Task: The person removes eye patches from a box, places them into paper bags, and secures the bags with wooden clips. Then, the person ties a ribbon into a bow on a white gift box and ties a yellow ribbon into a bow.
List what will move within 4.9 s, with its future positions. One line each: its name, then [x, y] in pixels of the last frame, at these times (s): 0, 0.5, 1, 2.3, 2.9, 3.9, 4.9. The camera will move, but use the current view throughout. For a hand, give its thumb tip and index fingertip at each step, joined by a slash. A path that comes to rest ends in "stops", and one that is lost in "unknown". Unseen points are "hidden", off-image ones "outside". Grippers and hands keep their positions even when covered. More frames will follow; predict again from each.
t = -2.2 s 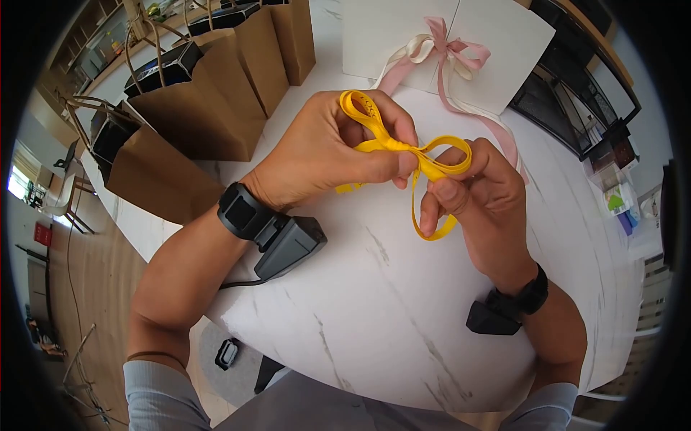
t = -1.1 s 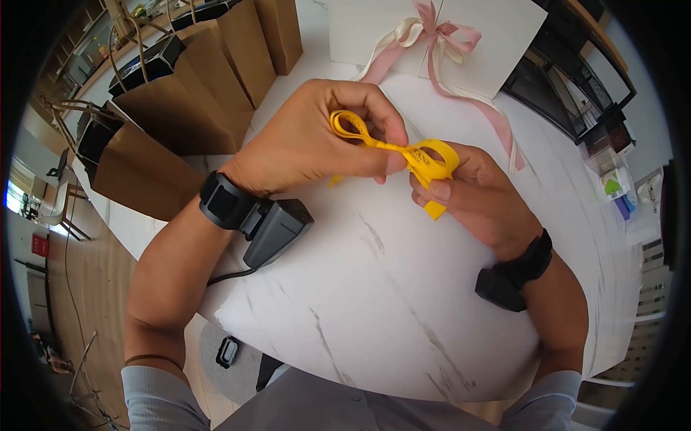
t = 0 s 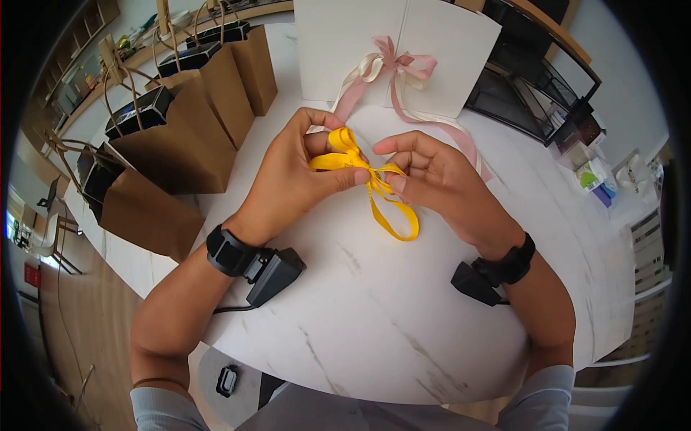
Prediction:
yellow ribbon bow: [367, 168] [356, 168] [366, 172] [384, 187] [378, 179] [360, 191] [385, 167]
left hand: [360, 172]/[342, 128] [348, 143]/[368, 152] [372, 177]/[370, 177] [379, 188]/[379, 197] [354, 146]/[344, 146] [357, 170]/[360, 170] [357, 181]/[367, 146]
right hand: [386, 182]/[376, 155] [367, 183]/[363, 154] [384, 174]/[381, 162] [390, 160]/[380, 140] [384, 160]/[374, 137] [379, 170]/[369, 158] [394, 160]/[384, 143]

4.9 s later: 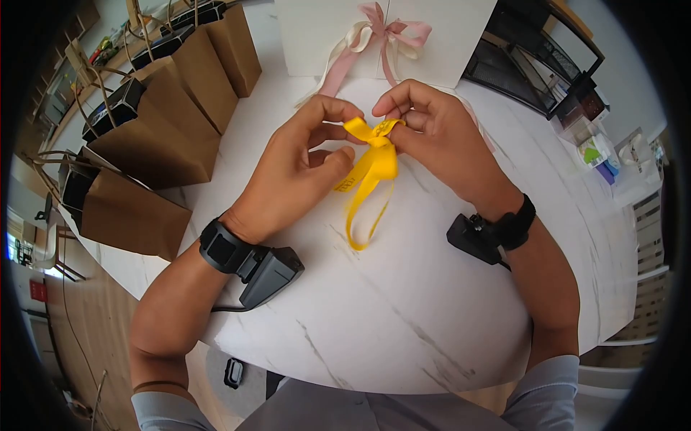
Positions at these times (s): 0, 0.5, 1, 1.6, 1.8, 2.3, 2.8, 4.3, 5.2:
yellow ribbon bow: [379, 142] [376, 143] [370, 144] [343, 121] [346, 124] [354, 137] [354, 133] [362, 142] [360, 150]
left hand: [349, 159]/[358, 119] [377, 176]/[376, 126] [359, 159]/[358, 134] [334, 135]/[319, 105] [334, 134]/[321, 109] [347, 142]/[334, 117] [352, 140]/[335, 115] [343, 140]/[353, 143] [358, 146]/[355, 156]
right hand: [389, 134]/[377, 116] [386, 125]/[372, 112] [367, 149]/[359, 127] [365, 143]/[368, 112] [369, 139]/[373, 107] [366, 158]/[366, 135] [369, 138]/[367, 130] [378, 135]/[382, 126] [357, 143]/[368, 137]

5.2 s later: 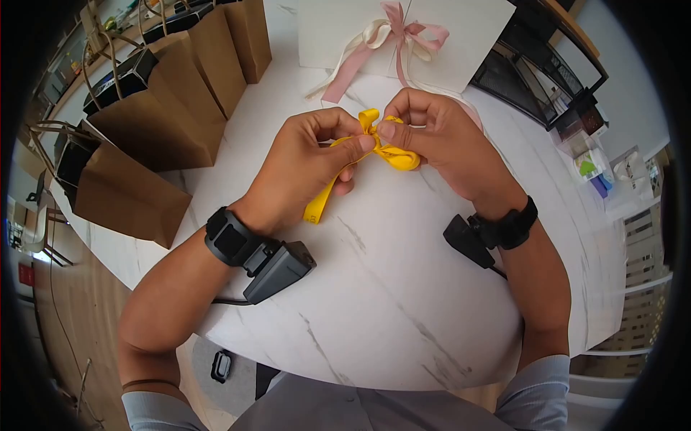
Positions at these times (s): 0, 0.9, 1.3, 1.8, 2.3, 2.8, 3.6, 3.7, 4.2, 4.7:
yellow ribbon bow: [376, 143] [381, 144] [382, 151] [364, 140] [369, 139] [372, 138] [367, 119] [372, 121] [382, 139] [368, 115]
left hand: [374, 140]/[368, 149] [365, 120]/[369, 122] [370, 128]/[372, 123] [352, 116]/[352, 126] [341, 117]/[339, 124] [343, 121]/[341, 113] [355, 129]/[347, 119] [359, 130]/[346, 109] [380, 145]/[368, 128] [365, 135]/[354, 127]
right hand: [375, 135]/[384, 131] [381, 122]/[385, 136] [378, 125]/[385, 138] [373, 138]/[380, 140] [394, 133]/[400, 146] [401, 144]/[390, 117] [412, 120]/[402, 102] [411, 117]/[404, 102] [394, 113]/[387, 108] [394, 106]/[393, 108]

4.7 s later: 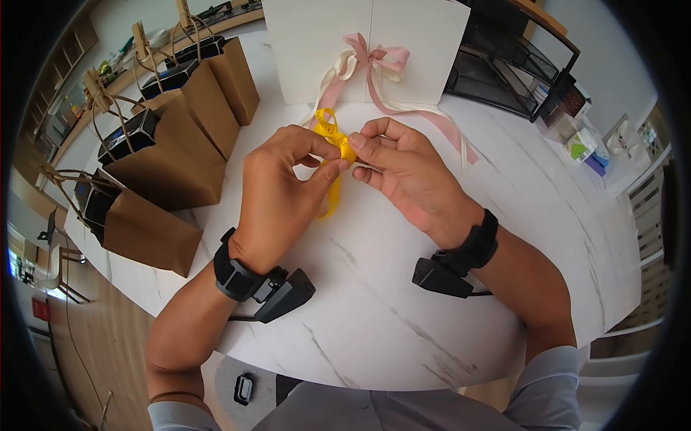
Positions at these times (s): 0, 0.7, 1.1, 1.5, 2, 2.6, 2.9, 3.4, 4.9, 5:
yellow ribbon bow: [339, 145] [343, 145] [343, 147] [343, 150] [353, 170] [353, 172] [352, 169] [359, 173] [356, 183] [356, 184]
left hand: [340, 163]/[328, 158] [335, 156]/[318, 136] [356, 162]/[334, 135] [339, 161]/[336, 146] [333, 173]/[349, 164] [334, 176]/[344, 171] [332, 171]/[344, 159] [331, 180]/[334, 167] [340, 167]/[341, 179] [337, 160]/[335, 174]
right hand: [359, 134]/[362, 135] [373, 131]/[364, 121] [356, 137]/[347, 118] [354, 154]/[343, 123] [372, 171]/[353, 146] [372, 165]/[350, 146] [367, 165]/[368, 153] [374, 172]/[371, 161] [374, 204]/[379, 184] [373, 201]/[383, 184]

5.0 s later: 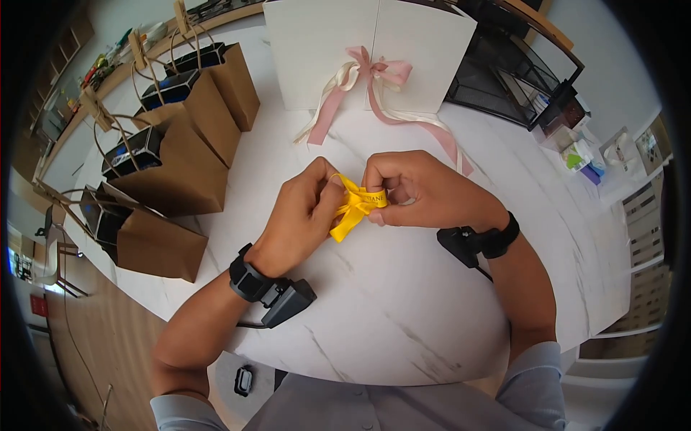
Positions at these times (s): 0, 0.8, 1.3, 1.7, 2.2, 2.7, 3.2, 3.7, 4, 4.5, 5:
yellow ribbon bow: [355, 201] [367, 186] [370, 182] [375, 188] [375, 191] [367, 186] [352, 186] [351, 189] [354, 191] [367, 208] [367, 217]
left hand: [338, 178]/[335, 190] [346, 182]/[343, 152] [369, 207]/[355, 189] [361, 204]/[355, 192] [348, 204]/[362, 172] [358, 173]/[358, 157] [332, 171]/[337, 171] [338, 168]/[337, 172] [342, 169]/[348, 173] [355, 193]/[350, 200] [343, 228]/[329, 212]
right hand: [371, 220]/[381, 204] [374, 171]/[383, 192] [376, 152]/[380, 179] [383, 160]/[387, 184] [392, 215]/[397, 193] [376, 210]/[389, 195] [373, 204]/[375, 197] [373, 158]/[374, 195] [371, 159]/[373, 192] [402, 147]/[387, 204] [407, 158]/[387, 210]

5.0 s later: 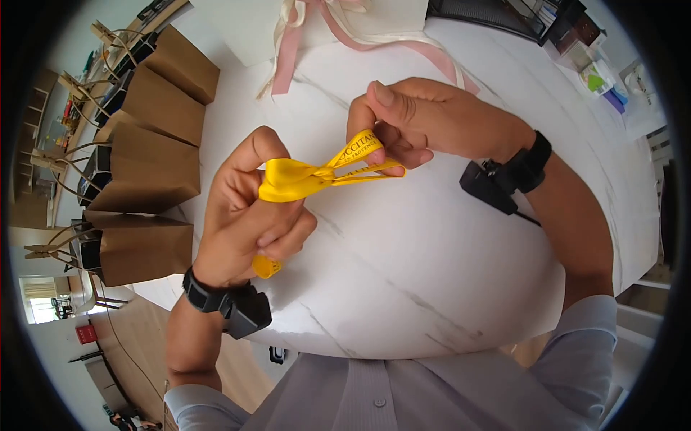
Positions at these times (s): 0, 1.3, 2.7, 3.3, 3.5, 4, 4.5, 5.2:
yellow ribbon bow: [323, 176] [361, 182] [343, 115] [338, 105] [351, 125] [341, 150] [338, 154] [349, 150]
left hand: [294, 198]/[271, 181] [346, 194]/[338, 195] [329, 117]/[322, 115] [349, 142]/[343, 160] [320, 161]/[305, 183] [304, 157]/[320, 136] [315, 138]/[310, 121] [333, 196]/[359, 158]
right hand: [361, 85]/[359, 159] [369, 152]/[341, 127] [335, 115]/[343, 115] [317, 111]/[333, 106] [333, 124]/[346, 103] [333, 163]/[341, 128] [340, 161]/[344, 116] [386, 147]/[390, 129]

